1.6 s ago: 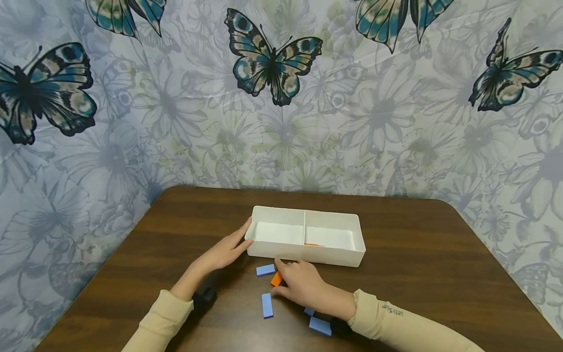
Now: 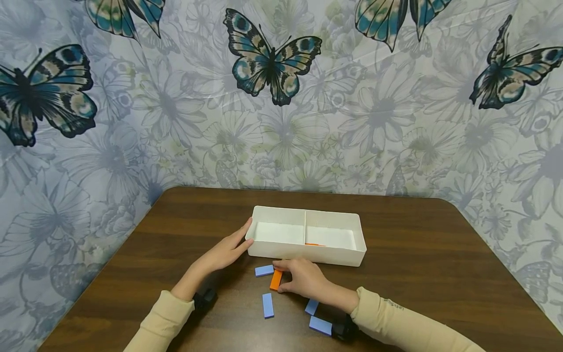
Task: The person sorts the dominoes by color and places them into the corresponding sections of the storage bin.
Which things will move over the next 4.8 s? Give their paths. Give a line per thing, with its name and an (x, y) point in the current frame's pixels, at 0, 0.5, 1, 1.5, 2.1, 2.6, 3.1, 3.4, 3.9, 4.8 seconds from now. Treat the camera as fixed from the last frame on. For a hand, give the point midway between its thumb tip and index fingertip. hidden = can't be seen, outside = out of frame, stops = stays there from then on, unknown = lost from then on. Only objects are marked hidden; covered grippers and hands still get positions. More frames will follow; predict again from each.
orange domino: (276, 280) (276, 280) (276, 281) (277, 281) (282, 274) (294, 261) (330, 228) (333, 228) (325, 238) (325, 237)
right hand: (273, 280) (273, 280) (273, 280) (273, 279) (279, 273) (292, 259) (330, 227) (333, 227) (324, 237) (322, 236)

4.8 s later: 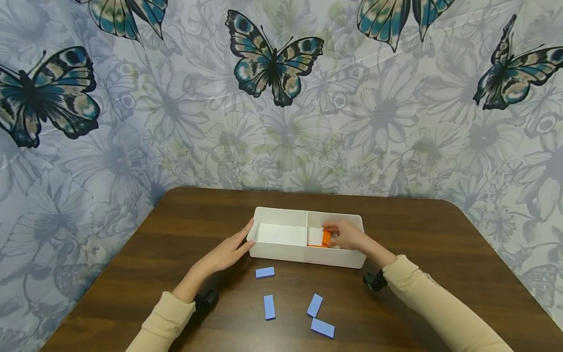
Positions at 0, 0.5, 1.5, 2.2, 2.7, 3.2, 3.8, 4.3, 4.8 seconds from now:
orange domino: (326, 239) (313, 237) stops
right hand: (324, 237) (311, 235) (309, 236) (314, 234) (313, 235) (317, 230) (354, 221) (365, 228) (363, 231)

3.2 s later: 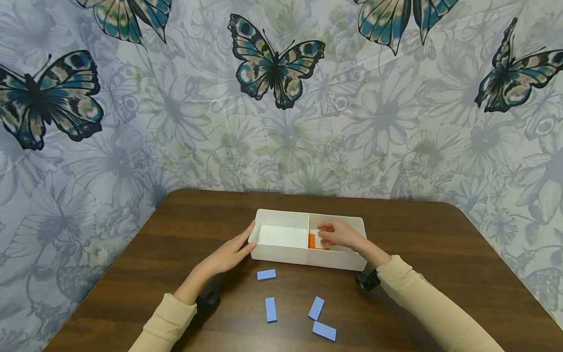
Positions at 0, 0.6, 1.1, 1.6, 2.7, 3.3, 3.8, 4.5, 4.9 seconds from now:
left hand: (254, 233) (253, 233) (248, 234) (252, 267) (266, 276) (272, 280) stops
right hand: (319, 232) (355, 223) (366, 230) stops

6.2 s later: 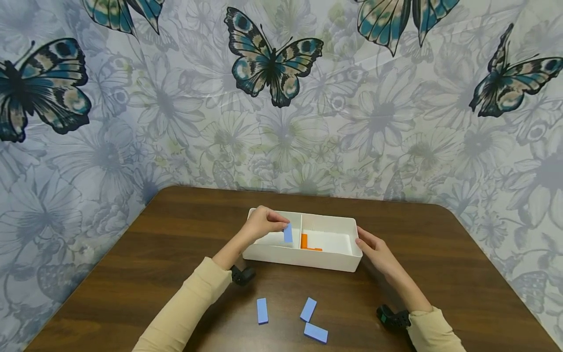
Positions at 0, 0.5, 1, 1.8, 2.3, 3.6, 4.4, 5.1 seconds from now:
light blue domino: (288, 233) (294, 241) (294, 245) (293, 249) (295, 249) hidden (293, 250) (293, 250)
left hand: (287, 226) (293, 238) (293, 245) (294, 251) (293, 252) (288, 241) (265, 275) (267, 301)

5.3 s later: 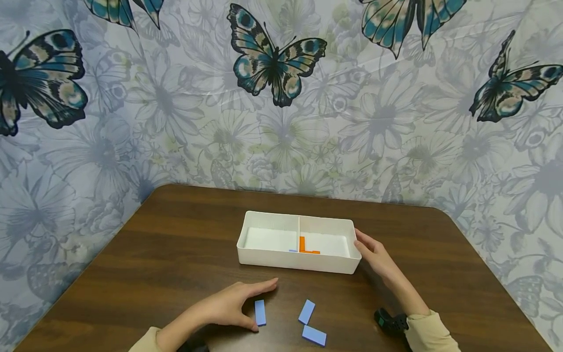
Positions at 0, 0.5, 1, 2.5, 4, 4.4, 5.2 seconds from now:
light blue domino: (260, 312) (262, 309) (262, 307) (279, 235) (281, 247) (282, 249) (289, 250)
left hand: (268, 306) (272, 306) (271, 304) (284, 231) (286, 246) stops

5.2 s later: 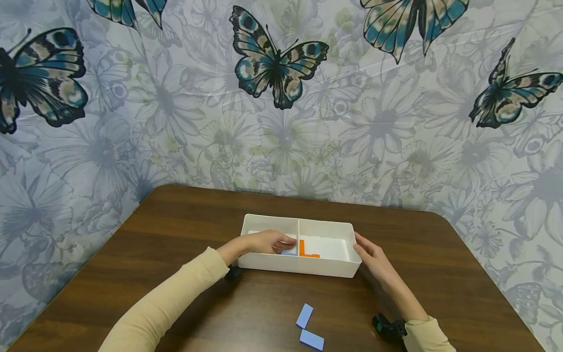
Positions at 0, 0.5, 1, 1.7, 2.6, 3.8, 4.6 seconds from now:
left hand: (288, 251) (288, 252) (288, 251) (286, 242) (313, 292) (312, 310) (319, 320)

